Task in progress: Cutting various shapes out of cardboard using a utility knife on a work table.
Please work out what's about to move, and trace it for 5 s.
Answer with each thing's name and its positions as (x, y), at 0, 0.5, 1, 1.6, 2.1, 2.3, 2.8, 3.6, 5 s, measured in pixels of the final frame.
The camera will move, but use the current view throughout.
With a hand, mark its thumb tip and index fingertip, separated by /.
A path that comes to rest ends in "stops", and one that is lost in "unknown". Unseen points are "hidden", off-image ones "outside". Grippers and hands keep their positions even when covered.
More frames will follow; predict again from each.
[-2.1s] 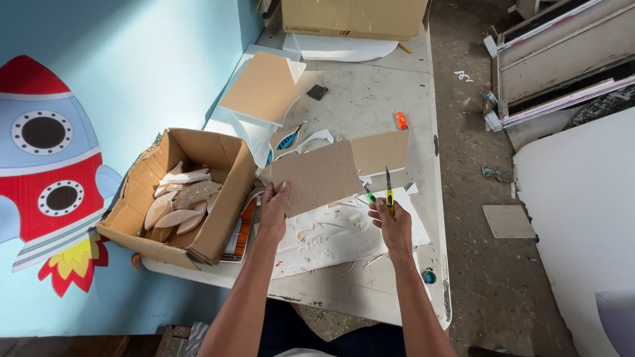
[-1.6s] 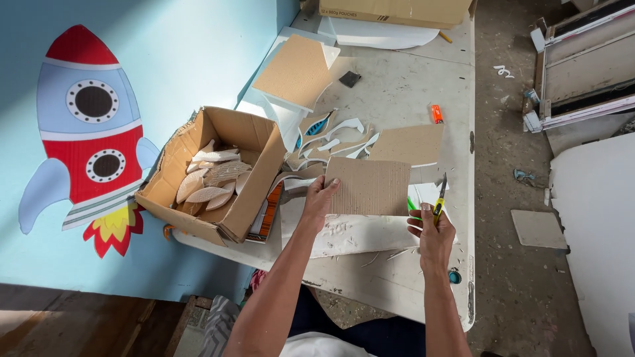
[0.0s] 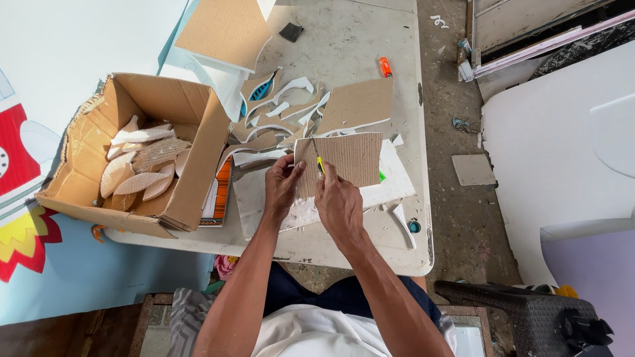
yellow utility knife: (319, 162) (315, 159) (316, 163) (316, 164) (328, 168) (327, 169) (331, 175) (336, 174) (331, 182)
rectangular ribbed cardboard sheet: (338, 163) (339, 162) (338, 162) (337, 162) (344, 165) (346, 160) (345, 162) (344, 154) (343, 149)
left hand: (307, 160)/(305, 152) (305, 162)/(304, 155) (305, 161)/(305, 155) (305, 160)/(303, 155) (314, 167)/(309, 160) (314, 165)/(312, 159) (311, 164)/(309, 159) (318, 170)/(313, 169) (319, 169)/(311, 168)
right hand: (323, 178)/(322, 168) (318, 170)/(317, 161) (321, 176)/(321, 166) (323, 174)/(320, 164) (339, 179)/(334, 170) (337, 181)/(332, 171) (341, 186)/(336, 176) (345, 186)/(339, 175) (335, 194)/(333, 186)

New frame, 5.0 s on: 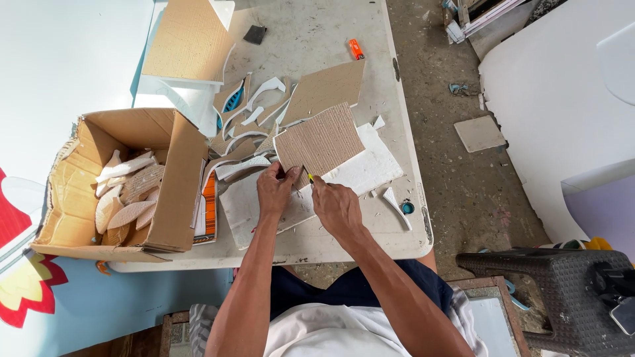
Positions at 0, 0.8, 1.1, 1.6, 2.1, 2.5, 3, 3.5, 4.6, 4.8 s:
yellow utility knife: (311, 178) (311, 188) (308, 191) (311, 198) (335, 135) (323, 132) (305, 157) stops
rectangular ribbed cardboard sheet: (319, 142) (318, 141) (315, 139) (307, 117) (302, 122) stops
small leaf-shaped cardboard piece: hidden hidden hidden (257, 132) (296, 167) (299, 171) (292, 175) (293, 178) (294, 168) (293, 167)
left hand: (298, 167)/(292, 167) (297, 167)/(291, 166) (293, 164)/(287, 163) (271, 137)/(266, 136) (308, 176)/(297, 166) (303, 161)/(301, 155) (291, 164)/(290, 161) (291, 165)/(289, 162) (294, 158)/(291, 154) (294, 159)/(292, 153)
right hand: (316, 189)/(314, 181) (317, 201)/(315, 193) (315, 205)/(312, 196) (317, 212)/(315, 201) (318, 147)/(325, 144) (315, 140)/(317, 141) (311, 168)/(311, 158) (306, 165)/(307, 158) stops

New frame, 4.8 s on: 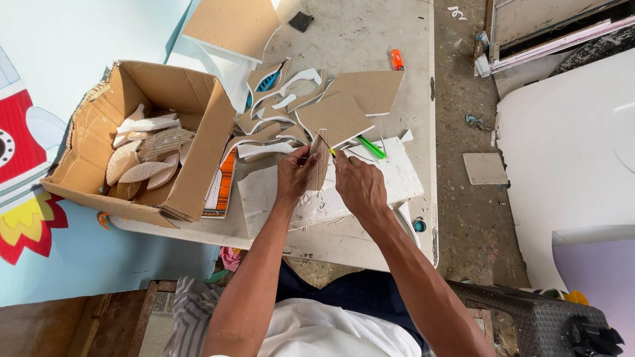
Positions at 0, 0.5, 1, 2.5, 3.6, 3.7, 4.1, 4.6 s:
yellow utility knife: (332, 154) (332, 152) (331, 155) (331, 164) (329, 167) (329, 165) (328, 166) (328, 172)
small leaf-shaped cardboard piece: (317, 162) (317, 161) (317, 160) (315, 156) (309, 151) stops
left hand: (321, 153)/(319, 147) (321, 154)/(319, 146) (320, 152)/(318, 146) (315, 154)/(311, 150) (319, 159)/(305, 149) stops
right hand: (337, 161)/(337, 154) (336, 160)/(336, 153) (336, 165)/(337, 160) (337, 176)/(337, 169) (336, 178)/(335, 172) (337, 177)/(335, 171) (334, 178)/(334, 171) (333, 182)/(334, 178)

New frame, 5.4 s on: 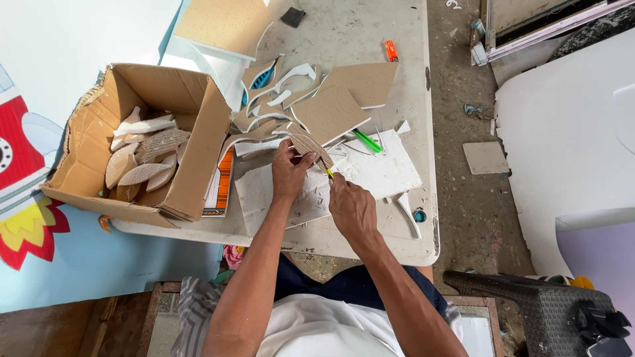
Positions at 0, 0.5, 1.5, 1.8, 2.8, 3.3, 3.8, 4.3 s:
yellow utility knife: (329, 174) (329, 165) (327, 171) (329, 172) (335, 180) (324, 175) (364, 190) (346, 174)
right hand: (335, 183)/(335, 181) (334, 174)/(333, 172) (335, 178)/(334, 177) (336, 180)/(335, 178) (343, 190)/(344, 185) (329, 189)/(332, 181) (367, 200)/(363, 196) (336, 176)/(337, 181)

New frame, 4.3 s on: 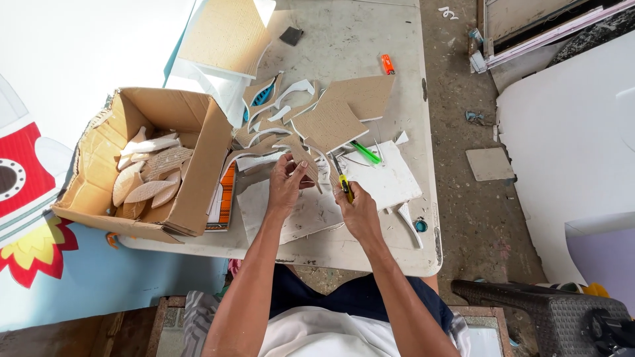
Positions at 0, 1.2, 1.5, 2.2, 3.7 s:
yellow utility knife: (344, 184) (332, 196) (326, 198) (331, 203) (343, 170)
small leaf-shaped cardboard piece: (303, 160) (304, 174) (305, 174) hidden (303, 167)
left hand: (305, 162)/(302, 156) (311, 183)/(316, 182) (312, 182)/(316, 181) (311, 181)/(314, 179) (299, 164)/(290, 158)
right hand: (334, 187)/(336, 192) (334, 208)/(333, 192) (329, 209)/(327, 194) (338, 216)/(334, 205) (332, 172)/(331, 179)

